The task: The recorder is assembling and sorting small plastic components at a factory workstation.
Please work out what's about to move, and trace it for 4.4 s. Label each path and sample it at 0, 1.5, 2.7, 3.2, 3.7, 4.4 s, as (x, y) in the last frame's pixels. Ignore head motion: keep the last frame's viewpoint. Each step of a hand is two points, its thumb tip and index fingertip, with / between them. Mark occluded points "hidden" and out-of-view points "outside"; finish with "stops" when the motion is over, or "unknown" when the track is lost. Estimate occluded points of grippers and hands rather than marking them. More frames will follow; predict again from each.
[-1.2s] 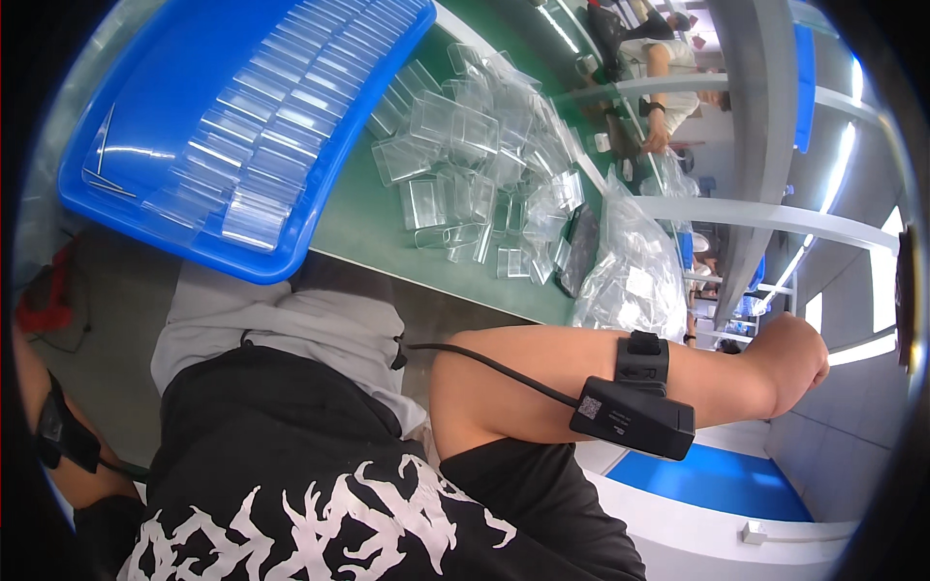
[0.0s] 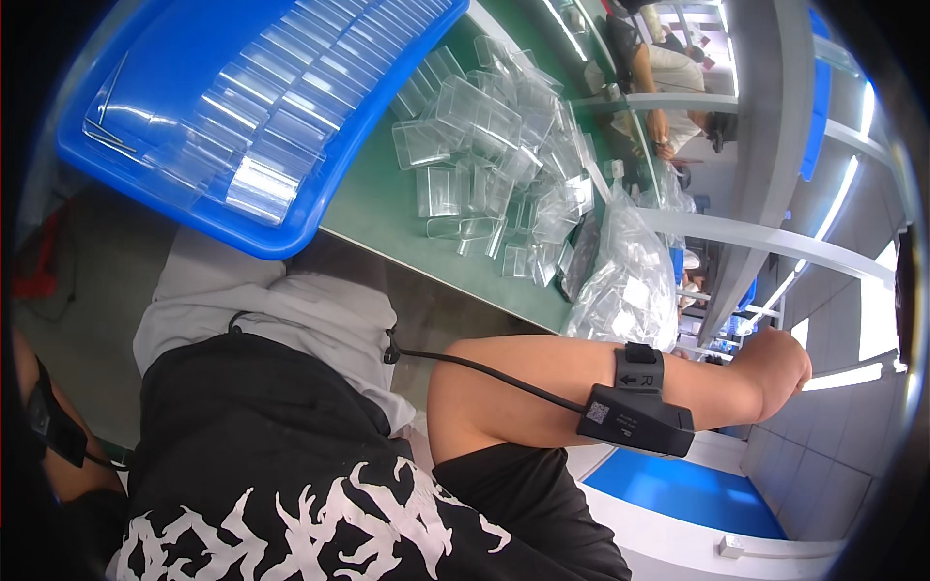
right hand: (775, 360)/(762, 374) (593, 263)/(555, 277) (414, 277)/(444, 230) (397, 253)/(415, 208) (419, 239)/(436, 215) (428, 250)/(439, 233)

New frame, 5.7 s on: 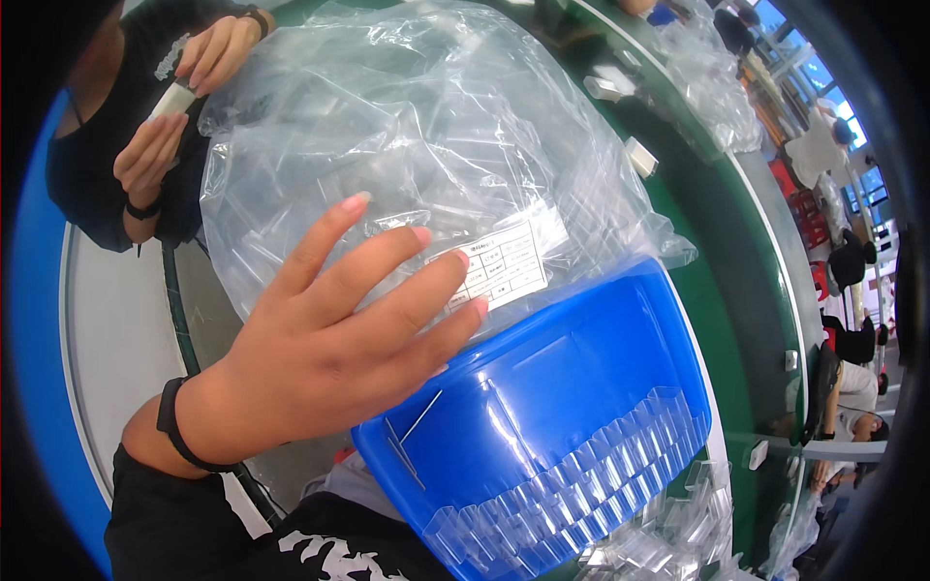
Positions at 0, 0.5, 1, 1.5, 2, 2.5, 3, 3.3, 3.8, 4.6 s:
left hand: (416, 355)/(462, 317) (341, 427)/(272, 404) (318, 462)/(274, 457) (348, 491)/(310, 483) (350, 402)/(360, 353) (335, 300)/(338, 229) (328, 300)/(318, 228) (335, 323)/(327, 244) (325, 323)/(315, 243) (322, 335)/(305, 261)

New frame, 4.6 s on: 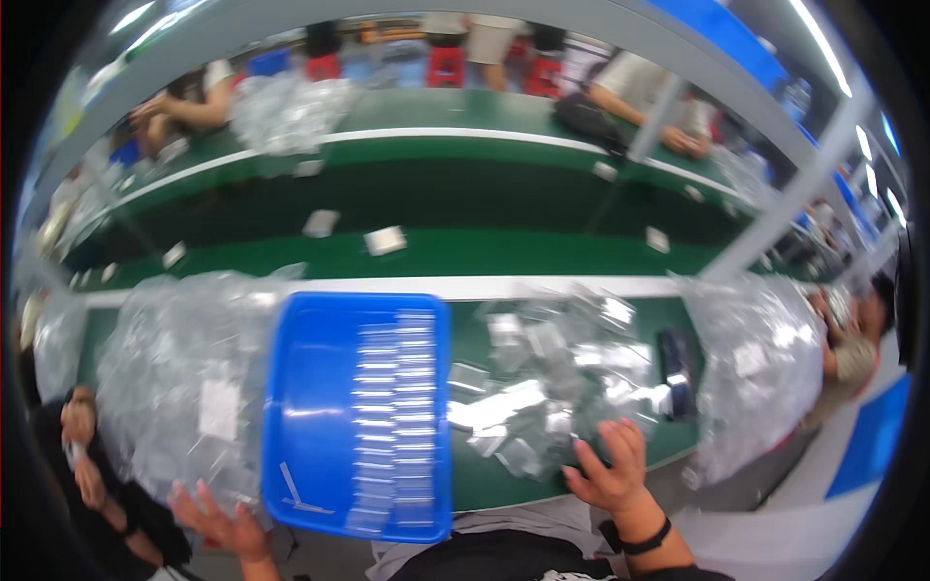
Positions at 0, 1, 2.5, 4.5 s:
left hand: (238, 504)/(197, 482) (253, 505)/(215, 486) unknown
right hand: (569, 467)/(579, 447) (570, 457)/(579, 435) (571, 455)/(581, 437) (544, 564)/outside

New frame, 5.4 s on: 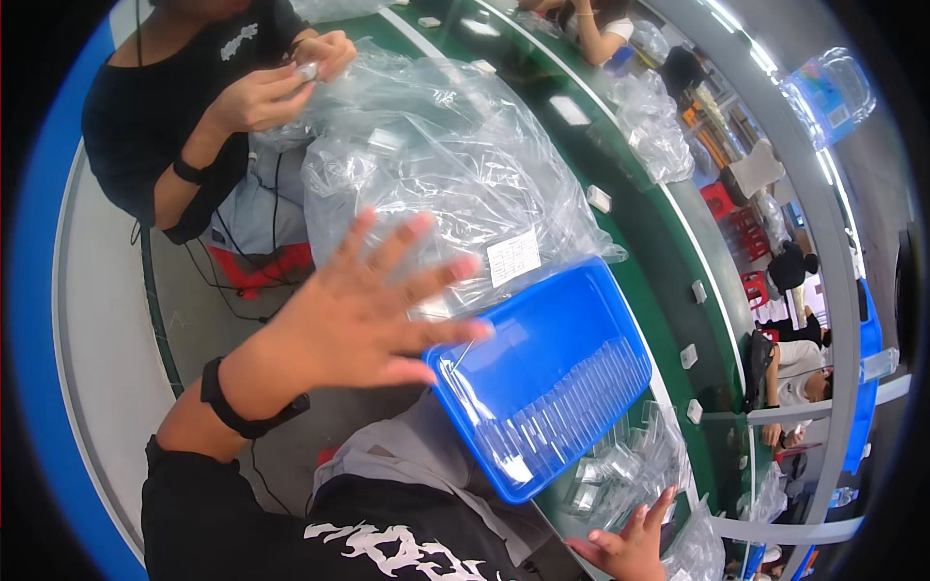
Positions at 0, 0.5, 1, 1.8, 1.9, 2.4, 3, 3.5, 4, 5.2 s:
left hand: (436, 375)/(486, 326) (443, 303)/(447, 230) unknown
right hand: (573, 539)/(588, 535) (563, 552)/(595, 533) (566, 551)/(597, 532) (565, 548)/(600, 532) (561, 545)/(597, 528) (551, 537)/(579, 522) (560, 535)/(590, 525) (570, 538)/(603, 528) (574, 540)/(607, 531) unknown

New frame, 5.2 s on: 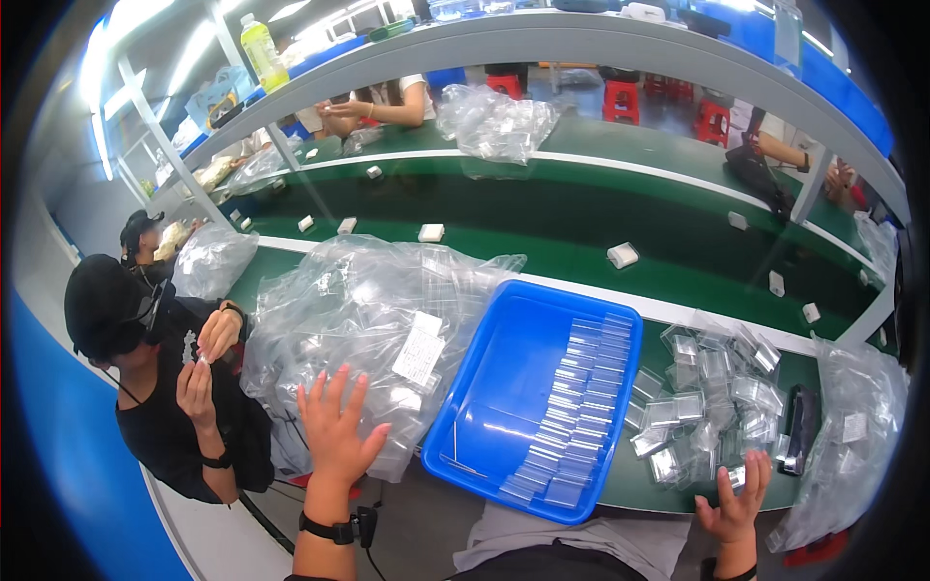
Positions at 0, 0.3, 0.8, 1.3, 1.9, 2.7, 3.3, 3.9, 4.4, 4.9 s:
left hand: (389, 426)/(365, 380) (391, 424)/(366, 379) (388, 424)/(366, 380) (390, 424)/(366, 379) (381, 423)/(356, 378) (370, 419)/(344, 375) (394, 421)/(369, 375) (405, 410)/(367, 350) (443, 359)/(403, 308) (393, 434)/(381, 415)

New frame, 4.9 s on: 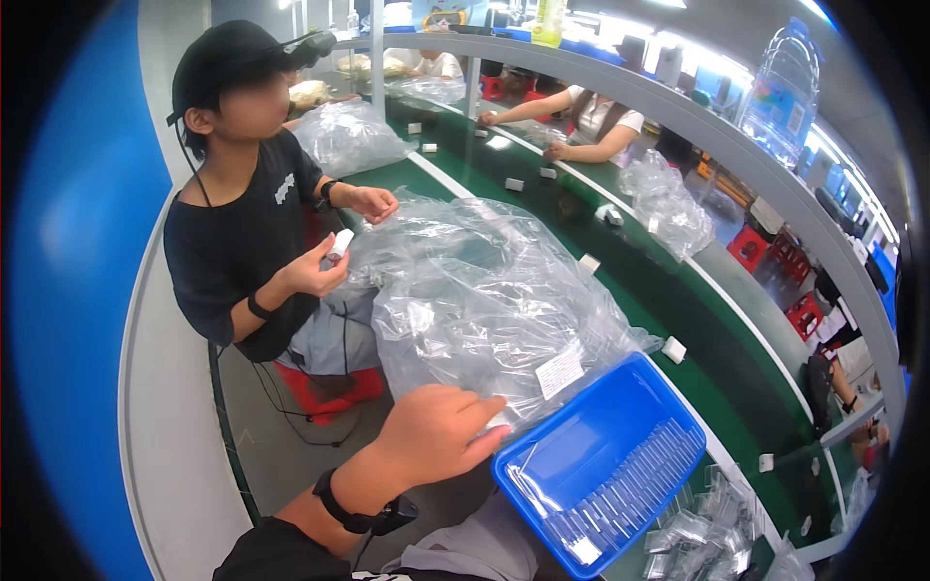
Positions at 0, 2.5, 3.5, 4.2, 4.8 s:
small white box in a clear plastic case: (673, 350) (673, 350) (724, 391) (642, 549) outside
left hand: (504, 432)/(502, 407) (484, 416)/(478, 374) (501, 517)/(516, 505) (613, 577)/(634, 561) outside/(669, 555)
right hand: outside outside (735, 407)/(737, 381) outside/(653, 569) outside/(671, 577)

